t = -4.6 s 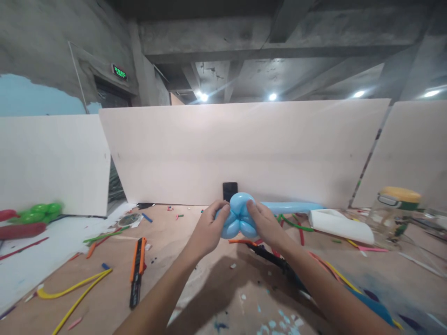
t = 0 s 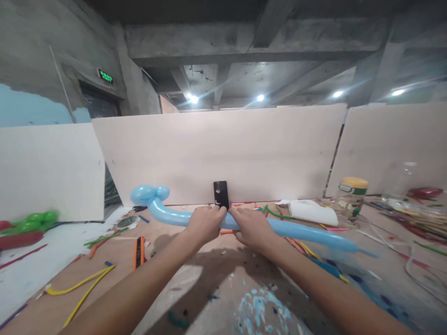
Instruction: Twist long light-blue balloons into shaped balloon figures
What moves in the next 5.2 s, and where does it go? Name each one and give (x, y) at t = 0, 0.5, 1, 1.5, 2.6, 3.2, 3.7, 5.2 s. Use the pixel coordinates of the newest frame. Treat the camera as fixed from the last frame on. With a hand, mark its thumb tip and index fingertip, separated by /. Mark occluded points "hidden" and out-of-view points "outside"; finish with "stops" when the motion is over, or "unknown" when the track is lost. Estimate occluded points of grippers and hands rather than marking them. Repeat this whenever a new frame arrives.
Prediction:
long light-blue twisting balloon: (230, 221) (231, 218) (231, 217) (228, 221) (222, 230) (182, 243) (150, 234) (175, 132)
left hand: (213, 223)/(219, 214) (210, 222)/(211, 214) (222, 223)/(220, 216) (211, 233)/(210, 230) (216, 235)/(213, 233) (222, 233)/(216, 221) (219, 219)/(219, 209) (213, 192)/(215, 197)
right hand: (242, 227)/(233, 214) (239, 222)/(235, 217) (241, 218)/(235, 214) (239, 219)/(236, 218) (234, 221)/(234, 222) (227, 227)/(223, 219) (236, 222)/(239, 218) (220, 221)/(221, 217)

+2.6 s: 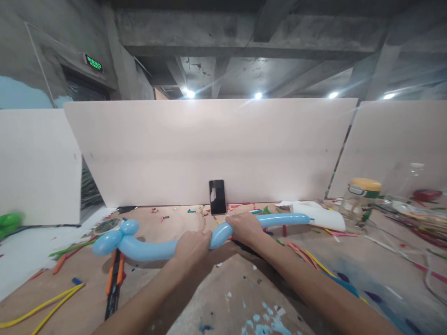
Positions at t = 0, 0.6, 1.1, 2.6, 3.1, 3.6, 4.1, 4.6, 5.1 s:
long light-blue twisting balloon: (217, 237) (168, 254) (126, 246) (158, 115) (123, 148) (206, 159) (242, 152) (278, 132) (252, 147)
left hand: (210, 244)/(206, 241) (217, 242)/(211, 226) (214, 225)/(214, 213) (208, 195)/(210, 201) (196, 194)/(194, 200) (218, 216)/(219, 215) (225, 240)/(228, 227) (234, 256)/(231, 267) (225, 223)/(231, 237)
right hand: (231, 226)/(230, 227) (223, 233)/(218, 225) (234, 230)/(238, 223) (215, 232)/(217, 227) (215, 244)/(206, 236) (218, 244)/(220, 222) (221, 230)/(226, 216) (228, 247)/(222, 234) (225, 228)/(218, 219)

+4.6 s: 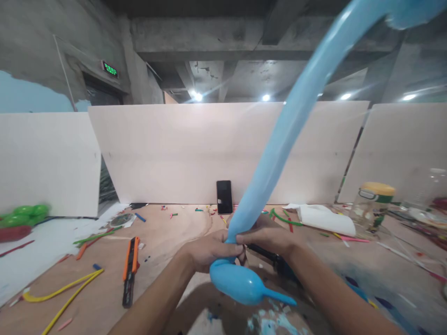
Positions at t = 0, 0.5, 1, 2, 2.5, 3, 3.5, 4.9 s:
long light-blue twisting balloon: (286, 135) (262, 149) (211, 115) (298, 212) (306, 237) (315, 239) (313, 246) (337, 255)
left hand: (243, 247)/(240, 259) (235, 218)/(239, 233) (204, 195)/(203, 203) (224, 217)/(233, 222) (232, 247)/(235, 219) (231, 230)/(221, 193) (224, 229)/(235, 224) (238, 238)/(237, 228)
right hand: (237, 240)/(232, 229) (234, 224)/(227, 215) (238, 209)/(236, 201) (227, 233)/(218, 233) (235, 216)/(242, 226) (242, 208)/(247, 216) (235, 213)/(239, 226) (247, 242)/(252, 256)

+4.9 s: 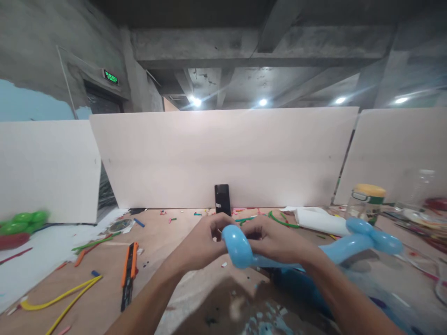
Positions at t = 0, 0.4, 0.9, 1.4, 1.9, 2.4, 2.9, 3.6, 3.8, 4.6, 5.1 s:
long light-blue twisting balloon: (325, 254) (345, 286) (333, 272) (324, 256) (309, 262) (304, 254) (300, 246) (298, 242) (296, 239) (288, 233) (304, 248)
left hand: (233, 241)/(233, 231) (224, 228)/(229, 227) (231, 238)/(238, 236) (224, 219)/(224, 220) (230, 215)/(238, 219) (222, 209)/(228, 220) (223, 210)/(225, 210) (225, 230)/(223, 230) (224, 228)/(222, 230) (216, 210)/(223, 211) (202, 200)/(204, 197)

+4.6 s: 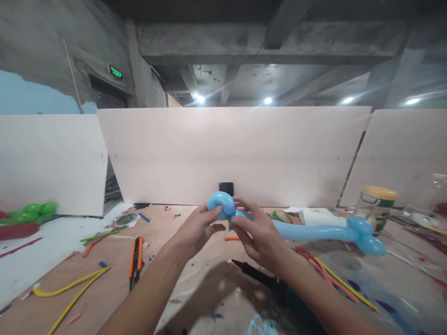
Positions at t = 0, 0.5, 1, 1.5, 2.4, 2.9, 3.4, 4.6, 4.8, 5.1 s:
long light-blue twisting balloon: (299, 233) (314, 248) (322, 249) (312, 245) (288, 255) (317, 233) (321, 244) (326, 205) (296, 193) (284, 217)
left hand: (225, 207)/(231, 208) (210, 197)/(212, 194) (199, 190)/(200, 197) (198, 196)/(197, 202) (231, 208)/(225, 206) (222, 207)/(224, 214) (199, 197)/(199, 203) unknown
right hand: (238, 225)/(230, 227) (237, 225)/(237, 206) (233, 238)/(234, 231) (231, 233)/(231, 232) (237, 231)/(239, 233) (226, 227)/(228, 211) (228, 236)/(229, 221) (253, 231)/(247, 225) (240, 227)/(228, 223) (241, 265)/(233, 254)

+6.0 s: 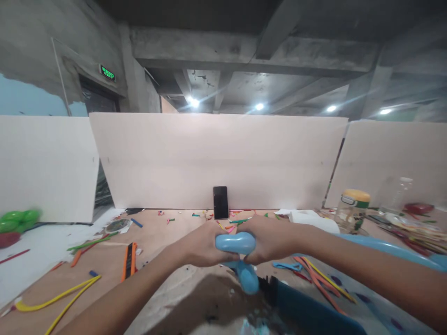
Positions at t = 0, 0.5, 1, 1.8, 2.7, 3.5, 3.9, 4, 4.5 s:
long light-blue twisting balloon: (241, 245) (285, 217) (261, 194) (215, 167) (230, 181) (259, 203) (272, 231) (278, 245) (296, 254)
left hand: (237, 258)/(231, 260) (235, 256)/(239, 253) (222, 213)/(229, 234) (200, 195)/(210, 205) (219, 210)/(217, 216) (231, 226)/(235, 224) (235, 242)/(240, 236) (235, 241)/(240, 236) (244, 244)/(235, 222)
right hand: (251, 262)/(244, 251) (241, 234)/(236, 230) (241, 219)/(227, 214) (220, 235)/(216, 230) (233, 224)/(240, 213) (232, 251)/(222, 232) (228, 249)/(221, 237) (227, 245)/(221, 238) (235, 224)/(236, 220)

